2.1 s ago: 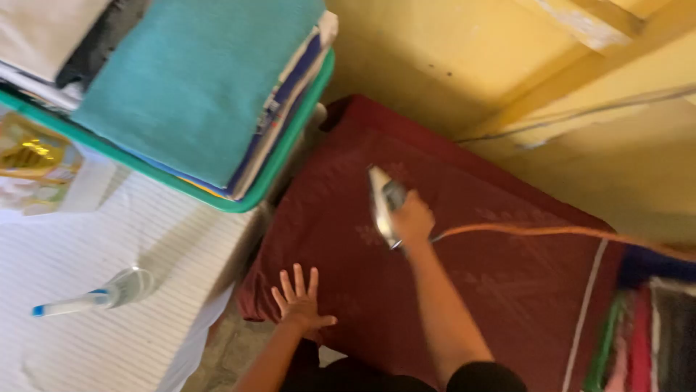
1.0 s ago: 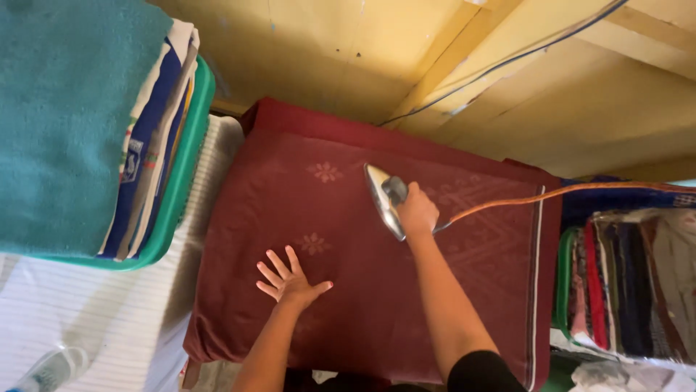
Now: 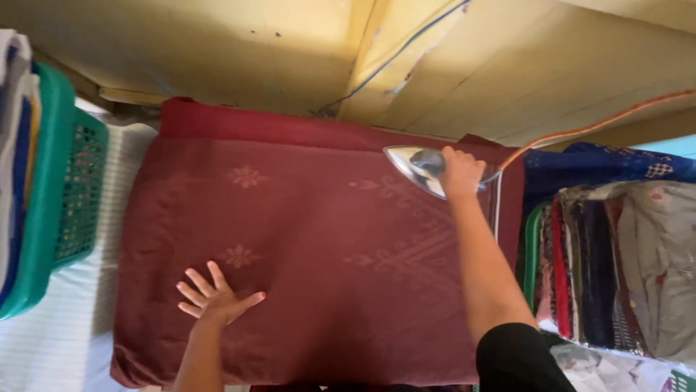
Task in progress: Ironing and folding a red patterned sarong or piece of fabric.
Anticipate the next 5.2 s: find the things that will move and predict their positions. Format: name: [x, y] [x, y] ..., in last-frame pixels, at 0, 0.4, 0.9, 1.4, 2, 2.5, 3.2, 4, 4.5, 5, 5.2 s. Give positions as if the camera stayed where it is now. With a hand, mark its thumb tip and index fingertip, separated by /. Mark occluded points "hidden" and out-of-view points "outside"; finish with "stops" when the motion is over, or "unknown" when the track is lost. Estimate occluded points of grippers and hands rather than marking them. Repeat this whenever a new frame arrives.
electric iron with orange cord: [424, 169] [475, 173] [467, 170] [332, 168] [361, 193] [464, 193] [496, 201] [302, 217] [378, 226] [478, 231] [495, 239]
right hand: [449, 167]/[447, 160] [498, 169]/[498, 163] [489, 168]/[490, 161] [342, 171]/[345, 154] [381, 191]/[383, 181] [482, 196]/[490, 188] [508, 204]/[518, 196] [321, 220]/[320, 207] [390, 228]/[401, 218] [495, 235]/[504, 230] [510, 246]/[522, 239]

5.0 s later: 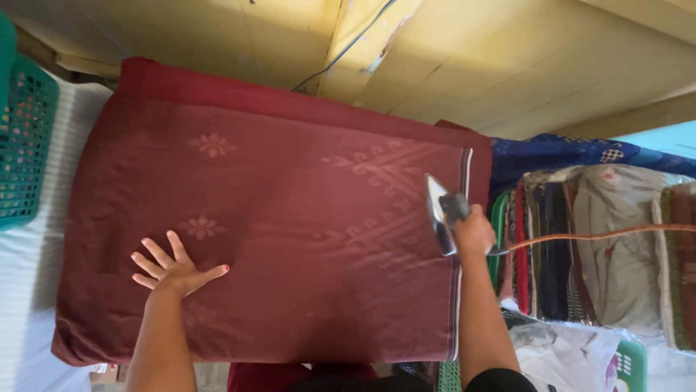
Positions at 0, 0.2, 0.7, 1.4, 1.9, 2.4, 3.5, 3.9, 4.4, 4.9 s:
electric iron with orange cord: [446, 213] [462, 223] [412, 221] [278, 247] [414, 254] [466, 279] [366, 310] [446, 317] [458, 279] [480, 218]
left hand: [228, 269]/[168, 232] [227, 270]/[167, 232] [227, 266]/[167, 227] [210, 281]/[183, 256] [212, 300]/[194, 273] [217, 304]/[200, 273] [216, 315]/[199, 278] [232, 307]/[225, 273] [266, 277]/[239, 252] [261, 282]/[240, 259]
right hand: [461, 218]/[470, 213] [476, 229]/[487, 223] [419, 222]/[431, 215] [290, 253]/[295, 237] [426, 260]/[439, 256] [474, 282]/[489, 271] [377, 321]/[387, 310] [455, 324]/[468, 319] [467, 284]/[482, 278] [489, 223]/[503, 219]

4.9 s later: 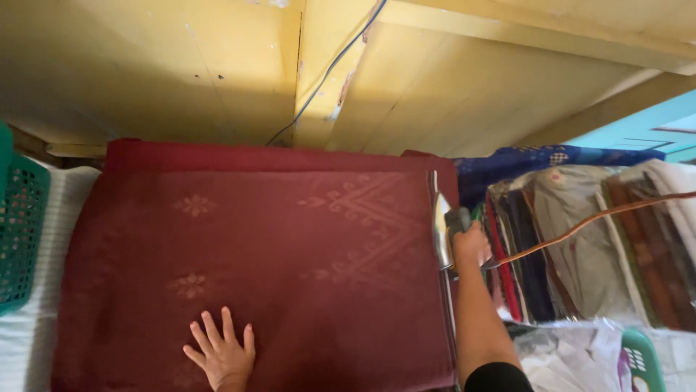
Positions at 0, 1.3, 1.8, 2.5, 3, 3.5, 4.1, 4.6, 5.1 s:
electric iron with orange cord: [450, 229] [429, 171] [444, 177] stops
red patterned sarong: [258, 283] [258, 283] [262, 280] [216, 301] outside outside outside outside [312, 376]
left hand: [248, 328]/[224, 309] [246, 328]/[225, 312] [246, 325]/[224, 308] [247, 310]/[214, 286] [208, 343]/[220, 323] outside outside outside outside
right hand: [459, 232]/[473, 226] [437, 176]/[444, 155] [409, 183]/[411, 174] [375, 355]/[371, 352] outside outside outside unknown

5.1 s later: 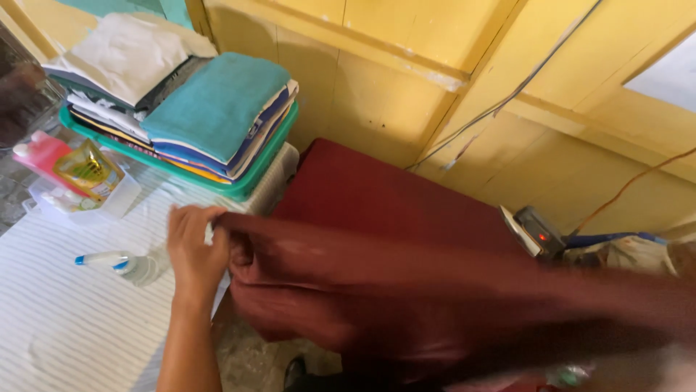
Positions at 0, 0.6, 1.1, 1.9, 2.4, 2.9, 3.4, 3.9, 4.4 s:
red patterned sarong: [424, 299] [360, 307] [367, 307] [366, 312] [370, 316] stops
left hand: [223, 222]/[226, 208] [391, 268]/[388, 260] [329, 277]/[322, 269] [356, 297]/[356, 274] [376, 289]/[379, 284] [369, 296]/[374, 282] stops

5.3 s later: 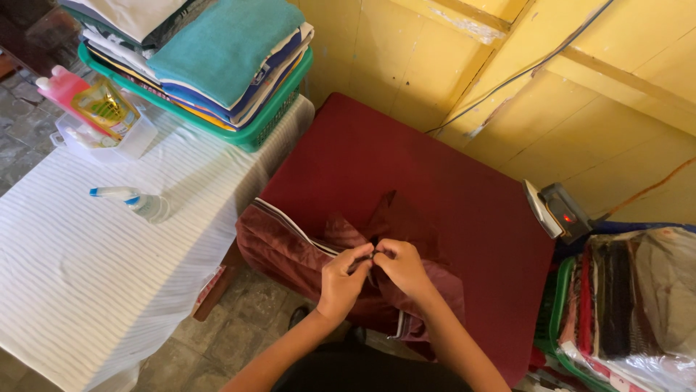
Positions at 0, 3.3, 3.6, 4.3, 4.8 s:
red patterned sarong: [370, 285] hidden [394, 227] [423, 203] [452, 145]

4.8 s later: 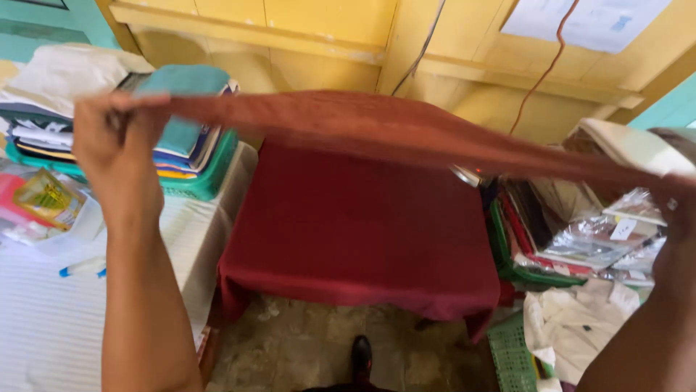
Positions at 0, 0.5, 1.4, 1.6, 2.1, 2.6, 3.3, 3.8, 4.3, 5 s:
electric iron with orange cord: [471, 176] [471, 176] [471, 176] [471, 176] [471, 176] [471, 176] [457, 173] [436, 195] [431, 248] [352, 241]
red patterned sarong: [375, 131] [375, 230] [367, 192] [356, 213] [348, 221] [350, 218] stops
left hand: [143, 104]/[129, 104] [225, 263]/[229, 255] [260, 236]/[260, 225] [259, 272]/[258, 262] [249, 279]/[242, 275] [315, 250]/[305, 235] [377, 262]/[370, 242] [380, 260]/[373, 233] [306, 259]/[298, 240] [263, 275]/[258, 279]
right hand: [681, 203]/[673, 199] [535, 307]/[534, 300] [477, 261]/[476, 254] [451, 291]/[451, 284] [443, 296]/[448, 292] [454, 256]/[457, 251] [475, 190]/[476, 179] [447, 219]/[453, 214] [444, 270]/[444, 260] [370, 261]/[365, 248]

